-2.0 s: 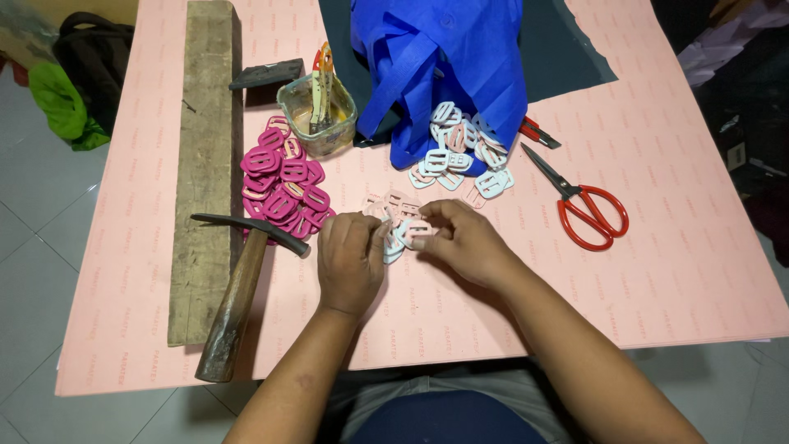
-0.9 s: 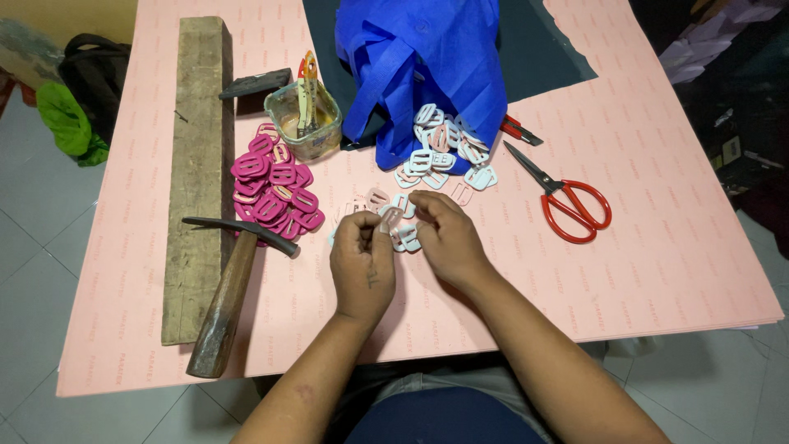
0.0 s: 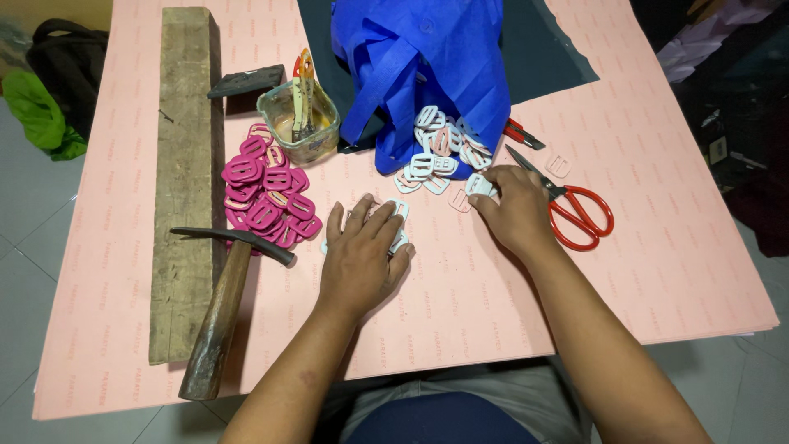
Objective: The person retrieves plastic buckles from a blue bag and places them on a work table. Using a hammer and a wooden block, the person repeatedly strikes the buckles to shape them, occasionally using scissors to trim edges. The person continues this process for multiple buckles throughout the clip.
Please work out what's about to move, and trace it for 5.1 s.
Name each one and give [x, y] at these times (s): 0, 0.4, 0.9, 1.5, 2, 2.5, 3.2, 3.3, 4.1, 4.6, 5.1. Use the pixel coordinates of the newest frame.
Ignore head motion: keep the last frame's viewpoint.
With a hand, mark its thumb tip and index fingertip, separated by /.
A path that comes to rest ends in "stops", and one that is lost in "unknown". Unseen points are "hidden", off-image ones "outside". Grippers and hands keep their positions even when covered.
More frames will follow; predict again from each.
white plastic buckle: [480, 187] [424, 222] [436, 217] [411, 222] hidden hidden hidden hidden hidden hidden hidden
pale pink plastic buckle: hidden hidden hidden hidden hidden hidden [461, 165] [453, 180] hidden hidden hidden
left hand: [409, 248]/[399, 218] [412, 255]/[394, 201] [409, 252]/[405, 225] [411, 256]/[406, 223] [414, 256]/[396, 204] [416, 255]/[401, 211] [417, 256]/[401, 208] [417, 255]/[398, 203] [414, 253]/[405, 216] stops
right hand: [472, 200]/[485, 177] [429, 225]/[435, 207] [435, 242]/[442, 219] [423, 186]/[416, 165] [423, 218]/[424, 211] [424, 213]/[416, 200] [474, 158]/[471, 150] [463, 173]/[459, 167] [447, 163]/[461, 138] [464, 142]/[464, 131] [421, 234]/[422, 213]

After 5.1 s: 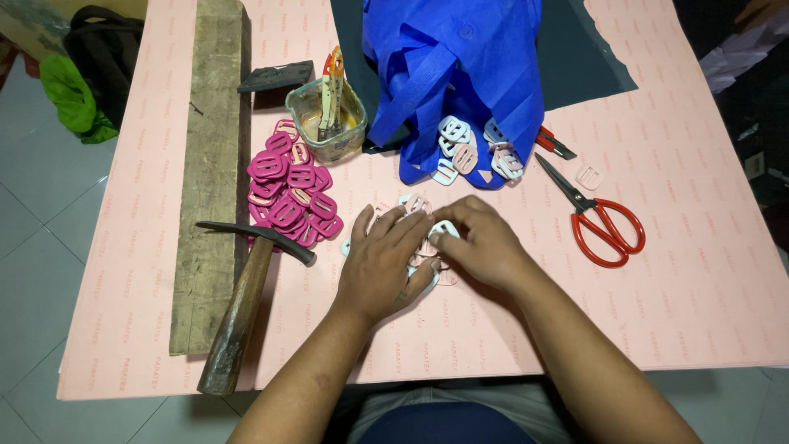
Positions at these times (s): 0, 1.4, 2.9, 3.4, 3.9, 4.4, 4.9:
small bunch of white buckles: [454, 128] [454, 128] [448, 146] [447, 151] [446, 190] [437, 227] [437, 227]
right hand: [437, 241]/[440, 220] [436, 236]/[441, 231] [460, 155]/[456, 125] [446, 162]/[456, 152] [449, 195]/[459, 179] [455, 215]/[464, 187] [501, 188]/[508, 172]

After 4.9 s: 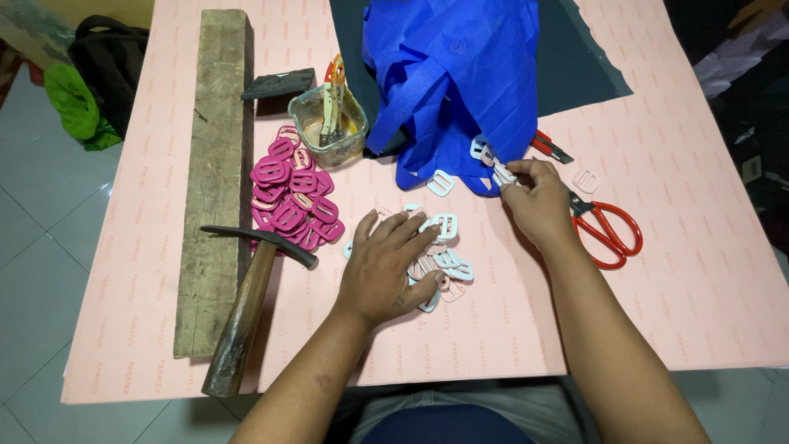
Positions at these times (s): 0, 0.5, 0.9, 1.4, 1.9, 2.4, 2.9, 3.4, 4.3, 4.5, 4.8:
white and pink buckles: hidden hidden hidden hidden hidden [481, 154] [481, 154] [480, 156] [496, 151] [496, 148] [477, 184]
left hand: [440, 277]/[433, 228] [441, 276]/[433, 229] [439, 275]/[432, 228] [440, 272]/[432, 226] [441, 271]/[433, 226] [439, 274]/[433, 229] [436, 273]/[420, 220] [435, 275]/[422, 231] [435, 275]/[421, 224] stops
right hand: [506, 185]/[512, 170] [512, 177]/[509, 178] [522, 179]/[511, 178] [525, 177]/[523, 167] [518, 187]/[507, 170] [498, 205]/[502, 187] [431, 211]/[427, 196] [477, 162]/[482, 135] [490, 167]/[500, 145] [494, 156]/[500, 141] [490, 180]/[489, 168]

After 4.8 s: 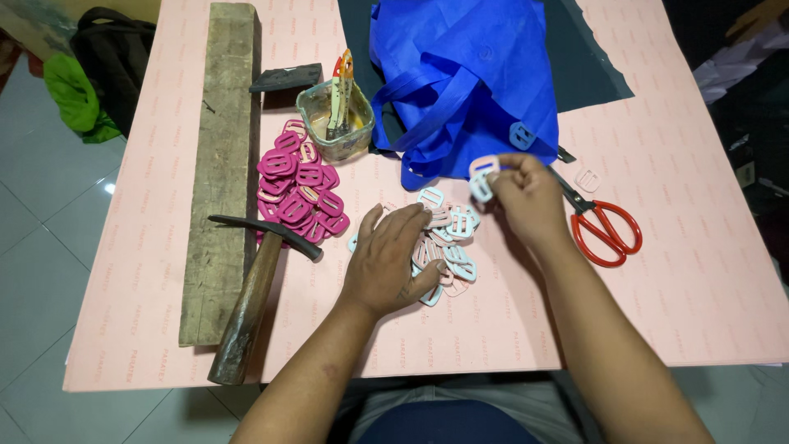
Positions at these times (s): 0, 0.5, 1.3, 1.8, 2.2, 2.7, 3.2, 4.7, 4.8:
blue fabric bag: [465, 86] [465, 86] [475, 43] [456, 75] [549, 49] outside outside hidden hidden
white and pink buckles: [482, 179] [450, 241] hidden hidden hidden hidden hidden hidden hidden
left hand: [441, 266]/[424, 212] [444, 269]/[438, 221] [445, 265]/[435, 221] [442, 264]/[435, 221] [440, 263]/[434, 220] [440, 261]/[434, 218] [441, 258]/[437, 215] [516, 189]/[493, 137] [539, 145]/[496, 86]
right hand: [495, 176]/[494, 163] [492, 194]/[503, 178] [576, 53]/[579, 49] [510, 100]/[501, 81] unknown

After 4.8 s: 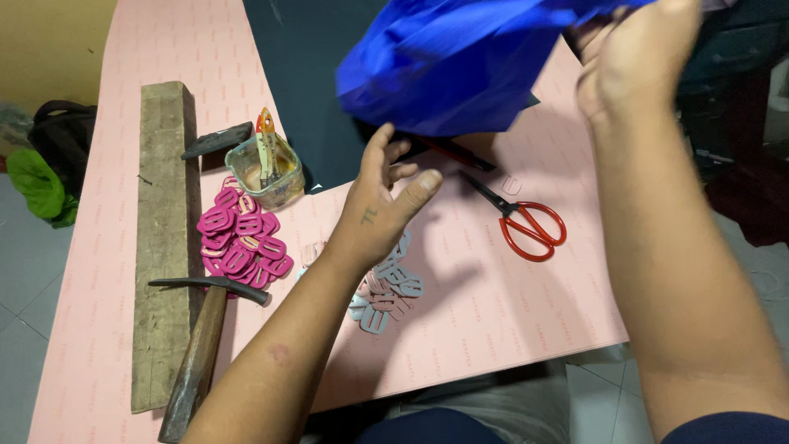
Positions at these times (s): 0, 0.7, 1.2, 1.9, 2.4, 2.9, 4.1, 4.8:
blue fabric bag: hidden [397, 118] [388, 129] [395, 85] [56, 264] outside outside outside
long wooden block: [168, 237] [168, 237] [168, 237] [168, 237] [168, 237] [168, 237] [168, 237] [158, 222]
left hand: [426, 178]/[391, 133] [375, 201]/[336, 162] [353, 207]/[278, 184] [374, 51]/[389, 26] outside outside [209, 380]/[162, 361] [215, 314]/[129, 288]

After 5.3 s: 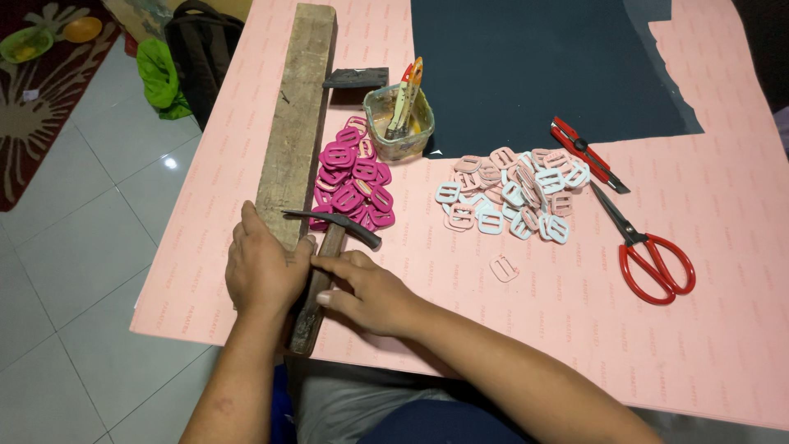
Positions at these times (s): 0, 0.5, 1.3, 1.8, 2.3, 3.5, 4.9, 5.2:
hammer with wooden handle: [322, 271] [470, 297] outside [708, 331] [669, 327] [524, 343] [563, 291] [573, 288]
long wooden block: [293, 138] [261, 128] [571, 264] [551, 307] [542, 304] stops
pale pink plastic buckle: hidden hidden hidden [477, 218] [467, 219] [461, 292] [403, 194] hidden
left hand: [311, 243]/[242, 204] [294, 252]/[215, 218] [388, 346]/[398, 273] [415, 331]/[446, 264] [458, 220]/[472, 204] [452, 314]/[442, 257] [403, 204]/[396, 179] [441, 210]/[444, 188]
right hand: [328, 302]/[321, 262] [438, 301]/[445, 259] outside [627, 313]/[635, 297] [600, 314]/[614, 298] [497, 351]/[491, 313] [523, 288]/[534, 262] [523, 288]/[537, 263]

